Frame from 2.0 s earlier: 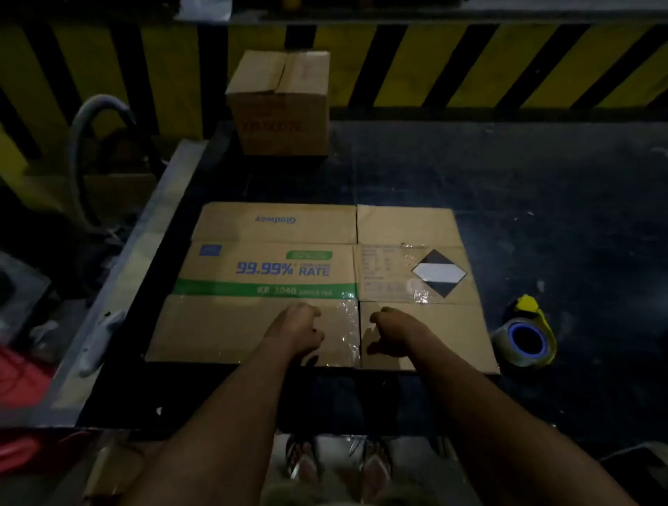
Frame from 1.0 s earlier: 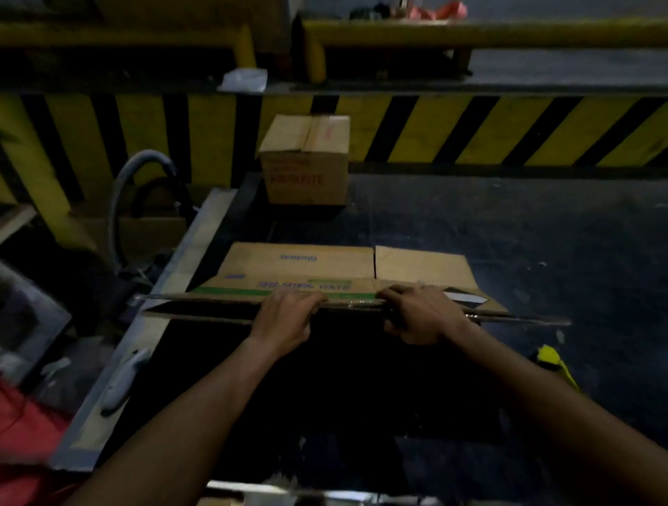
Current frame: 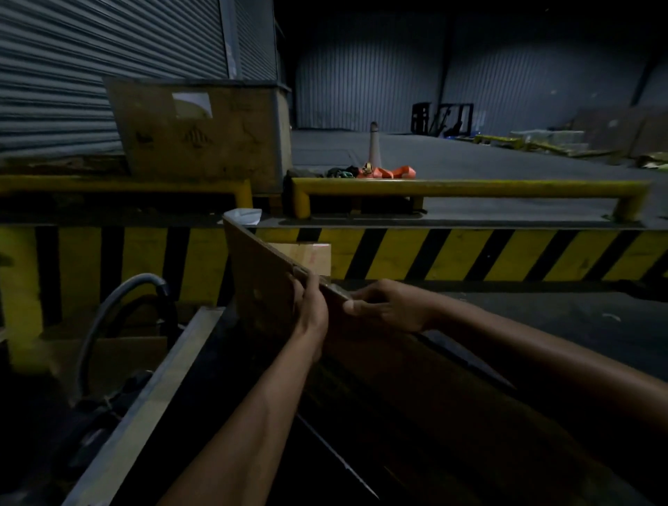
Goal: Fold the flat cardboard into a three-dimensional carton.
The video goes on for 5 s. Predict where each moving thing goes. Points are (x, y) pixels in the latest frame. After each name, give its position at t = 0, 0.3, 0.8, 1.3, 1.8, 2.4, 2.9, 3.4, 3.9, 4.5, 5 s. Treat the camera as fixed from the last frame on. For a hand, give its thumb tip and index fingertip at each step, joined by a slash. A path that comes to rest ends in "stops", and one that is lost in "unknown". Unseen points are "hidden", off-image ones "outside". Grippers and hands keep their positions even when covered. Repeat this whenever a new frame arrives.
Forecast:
large cardboard carton with green stripe: (365, 376) (349, 385) (347, 375) (364, 355) (375, 336) (350, 332) (345, 342) (353, 348) (359, 354) (353, 361) (350, 367)
left hand: (315, 266)/(293, 268) (330, 281)/(299, 280) (339, 307)/(313, 300) (341, 306)/(329, 284) (319, 284)/(321, 271) (302, 263)/(290, 245) (280, 298)/(290, 272) (296, 303)/(290, 265) (280, 299)/(280, 257) (281, 301)/(275, 263) (287, 304)/(279, 269)
right hand: (346, 301)/(343, 311) (346, 315)/(337, 333) (372, 317)/(362, 329) (376, 278)/(370, 269) (424, 299)/(405, 265) (424, 301)/(404, 255) (423, 300)/(406, 263) (420, 286)/(411, 252) (444, 310)/(424, 270) (407, 313)/(413, 288) (377, 378)/(387, 348)

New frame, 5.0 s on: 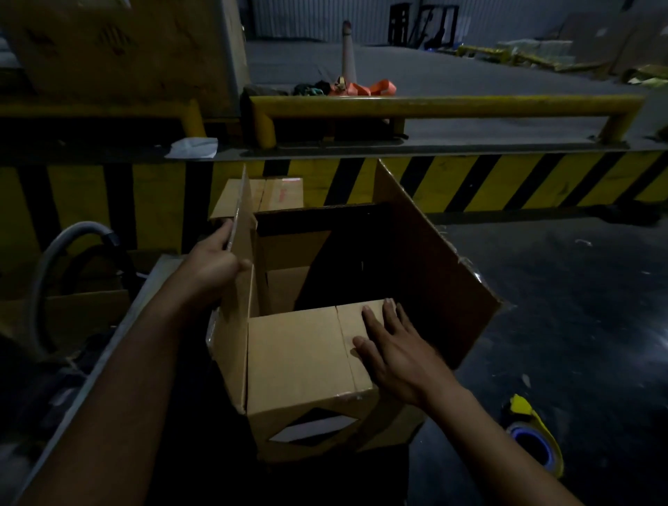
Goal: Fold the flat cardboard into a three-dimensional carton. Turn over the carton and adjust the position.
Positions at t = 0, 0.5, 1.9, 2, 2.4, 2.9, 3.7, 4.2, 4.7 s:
large cardboard carton with green stripe: (329, 323) (323, 316) (320, 300) (324, 305) (321, 323) (336, 328) (361, 312) (340, 293) (322, 332)
left hand: (247, 259)/(232, 215) (237, 257)/(223, 208) (251, 249)/(236, 199) (255, 249)/(242, 199) (252, 252)/(243, 201) (317, 298)/(315, 275) (312, 234)/(300, 229) (285, 233)/(257, 232) (222, 303)/(188, 295)
right hand: (360, 337)/(370, 300) (328, 277)/(340, 234) (381, 236)/(381, 190) (392, 246)/(391, 225) (335, 304)/(341, 303) (336, 293)/(351, 277) (366, 341)/(461, 333) (429, 309)/(448, 292) (419, 296)/(427, 270)

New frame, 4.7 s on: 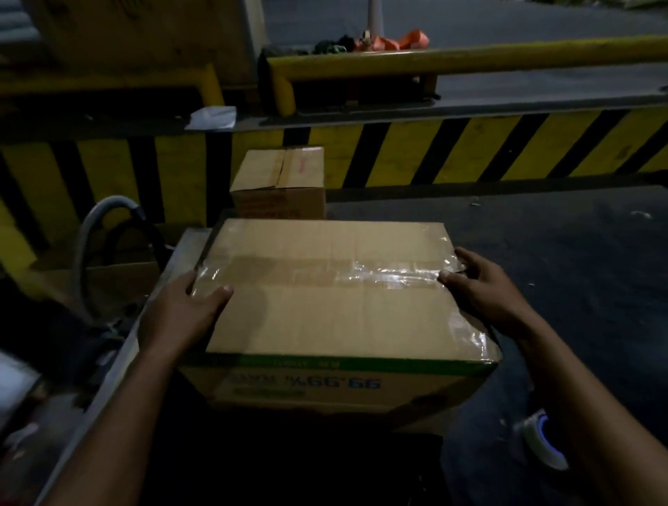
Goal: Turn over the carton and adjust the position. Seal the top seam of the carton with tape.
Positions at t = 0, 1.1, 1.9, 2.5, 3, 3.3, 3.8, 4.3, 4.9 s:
large cardboard carton with green stripe: (334, 313) (385, 323) (354, 318) (318, 323) (294, 330) (291, 323) (287, 307) stops
yellow and blue tape dispenser: (546, 439) (570, 419) (562, 404) (450, 225) (249, 267) (213, 255) (155, 248) (146, 231) (165, 248)
left hand: (233, 280)/(202, 271) (464, 299)/(443, 262) (437, 286)/(425, 260) (302, 274)/(304, 249) (231, 281)/(230, 260) (222, 281)/(223, 256) (197, 230)/(214, 240) (197, 239)/(212, 236) (172, 248)/(173, 246)
right hand: (442, 276)/(453, 248) (530, 421)/(555, 404) (519, 430)/(557, 392) (427, 285)/(444, 184) (298, 269)/(274, 223) (263, 249)/(260, 214) (221, 248)/(232, 214) (218, 244)/(222, 204) (230, 252)/(231, 222)

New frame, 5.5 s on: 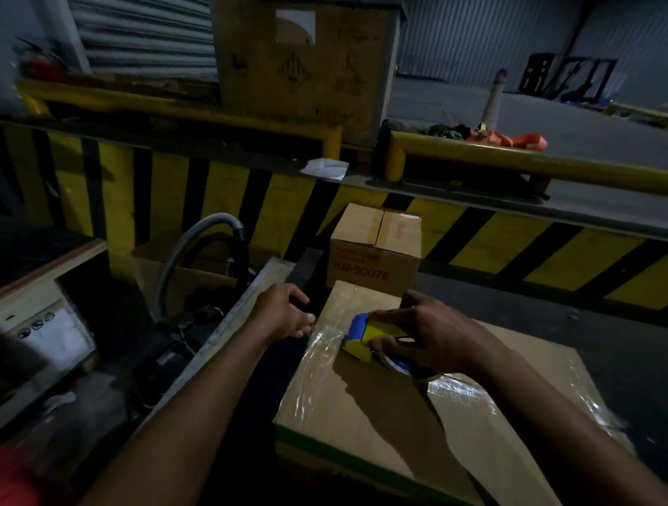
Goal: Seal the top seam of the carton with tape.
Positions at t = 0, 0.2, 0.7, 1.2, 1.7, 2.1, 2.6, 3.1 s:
large cardboard carton with green stripe: (438, 407) (436, 409) (443, 414) (438, 421) (440, 423) (456, 426) (469, 422) (476, 410)
yellow and blue tape dispenser: (380, 340) (380, 342) (382, 345) (380, 344) (393, 345) (452, 356) (441, 359) (508, 374)
left hand: (312, 319)/(305, 303) (314, 324)/(304, 309) (294, 322)/(300, 313) (321, 325)/(319, 309) (328, 331)/(323, 308) (330, 329)/(330, 309) (385, 352)/(379, 320) (432, 362)/(428, 325)
right hand: (379, 341)/(369, 307) (374, 341)/(367, 309) (375, 340)/(367, 309) (374, 340)/(371, 301) (384, 341)/(371, 307) (446, 346)/(433, 324) (438, 352)/(424, 323) (503, 363)/(480, 332)

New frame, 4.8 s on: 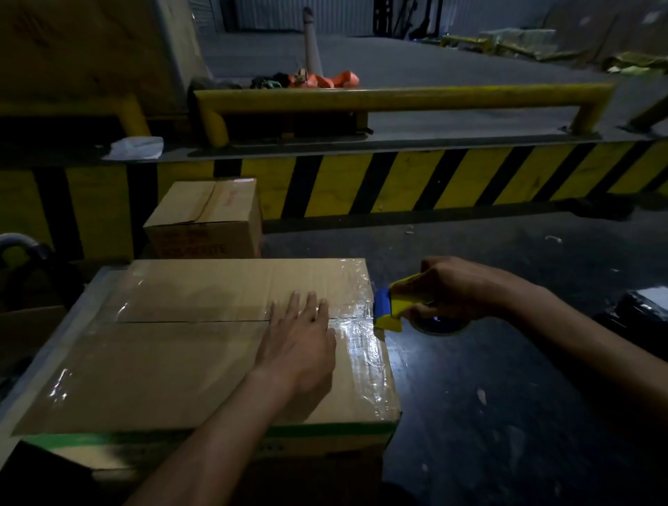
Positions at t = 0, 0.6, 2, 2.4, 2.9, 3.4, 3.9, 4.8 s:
large cardboard carton with green stripe: (224, 360) (220, 360) (217, 361) (229, 361) (266, 350) (266, 350) (266, 350) (268, 344)
yellow and blue tape dispenser: (411, 308) (433, 318) (428, 354) (394, 314) (345, 290) (350, 276) (345, 282) (341, 281)
left hand: (333, 323)/(327, 291) (370, 328)/(366, 295) (376, 331)/(372, 297) (338, 281)/(341, 283) (349, 258)/(355, 270) (363, 253)/(362, 257) (358, 245)/(359, 245) (353, 258)/(361, 252)
right hand: (407, 307)/(388, 283) (435, 322)/(412, 295) (414, 340)/(413, 317) (386, 297)/(398, 268) (341, 287)/(368, 249) (335, 272)/(367, 251) (331, 267)/(365, 259) (325, 264)/(356, 267)

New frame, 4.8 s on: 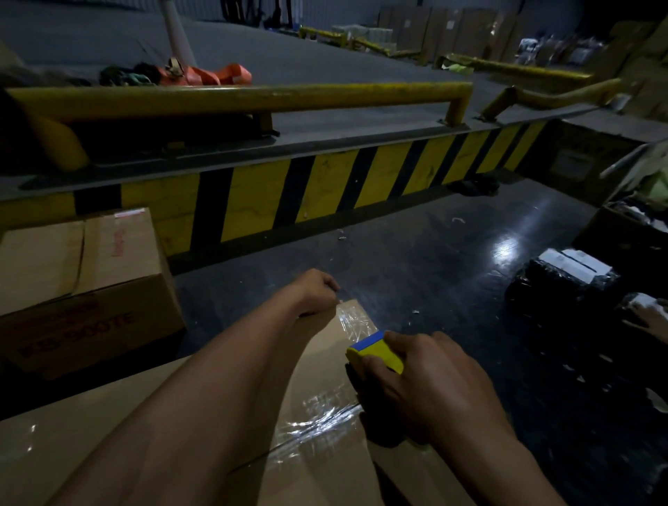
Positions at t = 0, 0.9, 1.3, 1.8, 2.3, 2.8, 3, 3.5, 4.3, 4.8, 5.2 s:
large cardboard carton with green stripe: (245, 433) (236, 451) (231, 447) (230, 454) (233, 458) (241, 466) (245, 471) (242, 489) (226, 480) (226, 470) (219, 479)
yellow and blue tape dispenser: (380, 359) (420, 406) (421, 410) (451, 449) (472, 475) outside outside outside outside outside outside
left hand: (338, 301)/(341, 290) (366, 310)/(366, 293) (382, 358)/(378, 321) (385, 360)/(393, 325) (413, 397)/(405, 352) (429, 397)/(420, 350) (441, 444)/(429, 383) (432, 442)/(434, 392) (438, 449)/(423, 382) (435, 446)/(418, 380) (417, 435)/(402, 378)
right hand: (360, 346)/(383, 329) (401, 387)/(416, 359) (407, 402)/(427, 376) (441, 447)/(443, 395) (461, 479)/(458, 420) outside/(494, 473) outside/(497, 485) outside outside outside/(446, 504) outside/(481, 475)

